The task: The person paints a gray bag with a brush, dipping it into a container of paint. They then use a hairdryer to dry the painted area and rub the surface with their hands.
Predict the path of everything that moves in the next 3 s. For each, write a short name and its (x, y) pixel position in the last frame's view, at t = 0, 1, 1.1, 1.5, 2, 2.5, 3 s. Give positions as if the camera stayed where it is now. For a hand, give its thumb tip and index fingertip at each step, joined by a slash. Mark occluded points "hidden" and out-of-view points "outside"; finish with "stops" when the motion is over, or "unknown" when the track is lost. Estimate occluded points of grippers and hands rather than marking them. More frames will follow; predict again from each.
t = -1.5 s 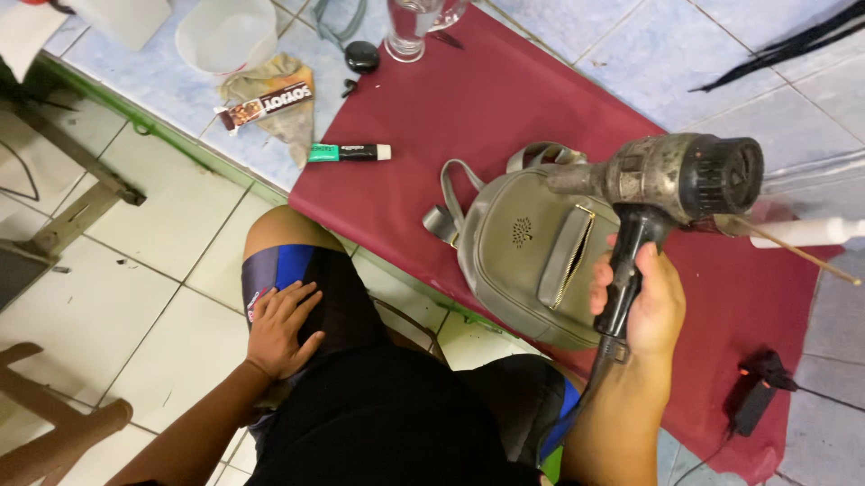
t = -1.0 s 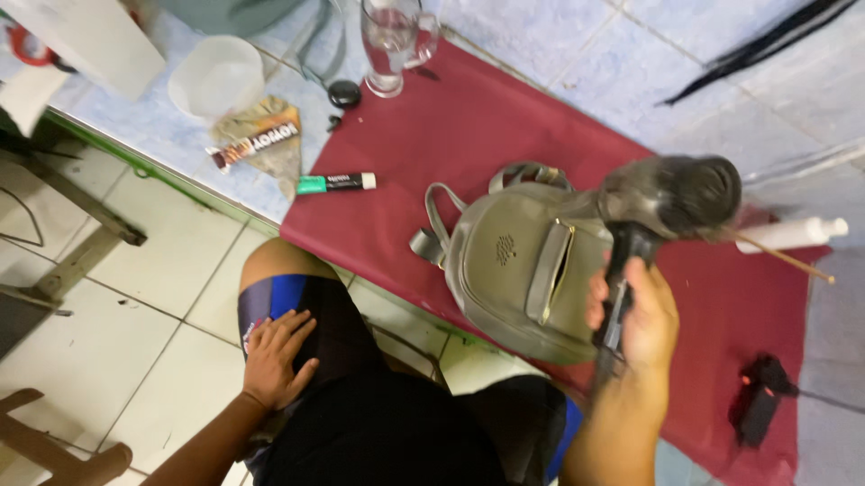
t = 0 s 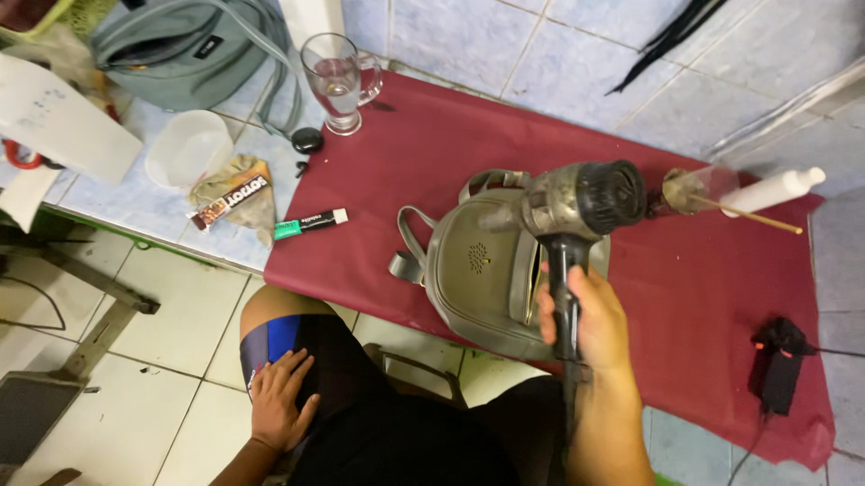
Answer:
black and gray hair dryer: (570, 212) (534, 205) (533, 203) (533, 200) (596, 197) (635, 197) (638, 210)
right hand: (575, 268)/(544, 269) (532, 263)/(518, 261) (531, 261)/(517, 260) (530, 257)/(518, 253) (589, 252)/(576, 253) (623, 247)/(606, 251) (629, 263)/(606, 263)

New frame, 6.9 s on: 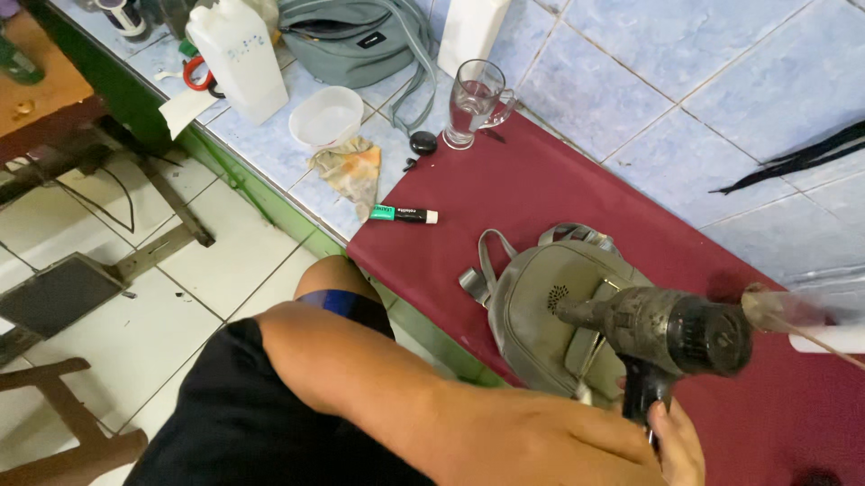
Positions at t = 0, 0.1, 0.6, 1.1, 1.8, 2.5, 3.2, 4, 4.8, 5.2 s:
black and gray hair dryer: (655, 335) (660, 339) (672, 315) (675, 280) (661, 294) (672, 412) (639, 390) (628, 288) (630, 382) (678, 453)
Soyjoy snack bar: hidden hidden (472, 130) (423, 145) (381, 158) stops
left hand: outside outside (476, 150)/(477, 134) (416, 158)/(396, 117) (516, 274)/(530, 257) (530, 330)/(542, 308) (485, 301)/(488, 266) (469, 330)/(471, 278) (467, 319)/(466, 272) (510, 332)/(514, 292)
right hand: (662, 406)/(622, 382) (662, 410)/(622, 383) (661, 385)/(625, 368) (658, 338)/(629, 344) (653, 354)/(626, 359) (656, 482)/(626, 455) (625, 451)/(604, 442) (607, 344)/(587, 338) (621, 449)/(594, 433) outside

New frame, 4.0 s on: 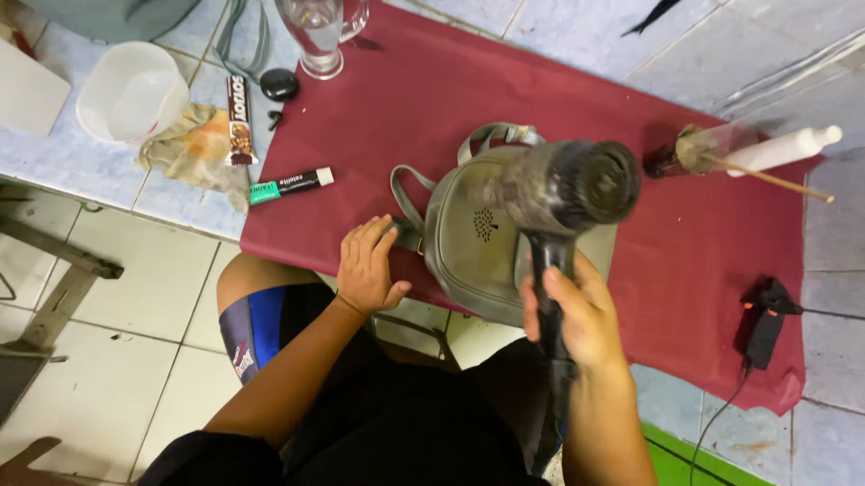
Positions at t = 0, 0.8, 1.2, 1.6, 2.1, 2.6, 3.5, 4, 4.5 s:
black and gray hair dryer: (558, 198) (587, 299) (648, 345) (663, 347) (595, 208) (576, 144) (657, 147) (584, 166) (576, 219)
left hand: (410, 293)/(395, 232) (403, 284)/(386, 229) (452, 281)/(444, 234) (444, 275)/(425, 220) (451, 302)/(436, 234) (450, 302)/(434, 233) (452, 306)/(434, 234) (449, 310)/(431, 235) (442, 310)/(429, 234)
right hand: (551, 272)/(530, 267) (589, 379)/(562, 362) (647, 429)/(616, 401) (654, 426)/(620, 403) (589, 275)/(573, 276) (581, 210)/(559, 215) (638, 205)/(620, 215) (560, 241)/(547, 235) (546, 299)/(537, 281)

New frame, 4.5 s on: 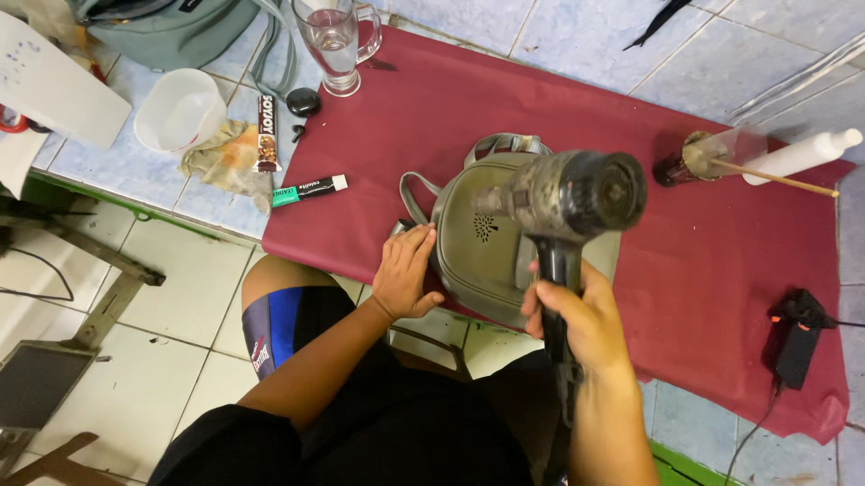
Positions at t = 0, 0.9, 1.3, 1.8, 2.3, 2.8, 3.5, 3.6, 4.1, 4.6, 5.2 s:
black and gray hair dryer: (564, 205) (591, 291) (610, 177) (581, 237) (733, 327) (673, 275) stops
left hand: (445, 302)/(435, 231) (428, 298)/(426, 235) (436, 308)/(430, 237) (432, 309)/(427, 239) (445, 306)/(434, 242) (442, 296)/(431, 233) (453, 307)/(452, 254) (453, 307)/(452, 253) (454, 303)/(447, 252) (499, 257)/(503, 218) (501, 249)/(511, 209)
right hand: (539, 285)/(533, 271) (575, 373)/(572, 371) (583, 246)/(577, 246) (554, 319)/(550, 324) (691, 355)/(702, 381) (645, 309)/(675, 328) (442, 221)/(485, 202) (446, 216)/(487, 196) (453, 223)/(463, 200) (527, 228)/(553, 201) (524, 234)/(550, 205)

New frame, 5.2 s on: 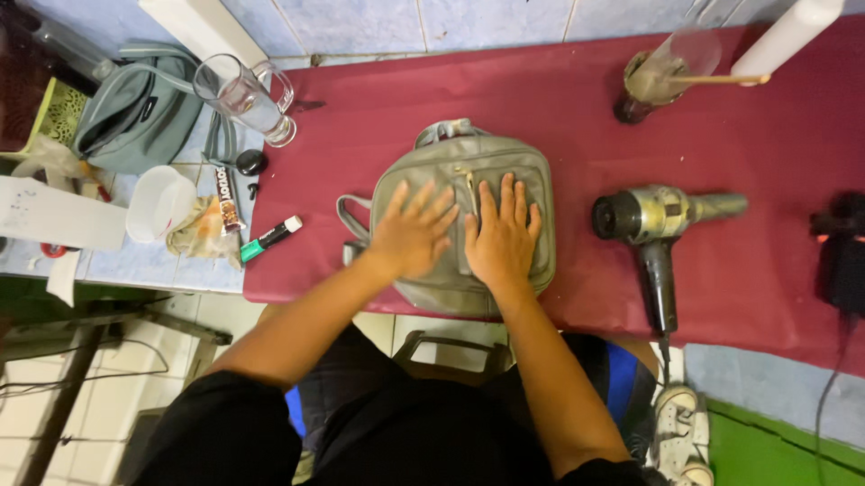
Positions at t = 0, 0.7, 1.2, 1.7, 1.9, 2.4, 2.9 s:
left hand: (449, 243)/(451, 200) (440, 297)/(446, 262) (456, 262)/(453, 212) (451, 221)/(449, 179) (451, 300)/(452, 251) (447, 295)/(430, 280) (442, 244)/(430, 212)

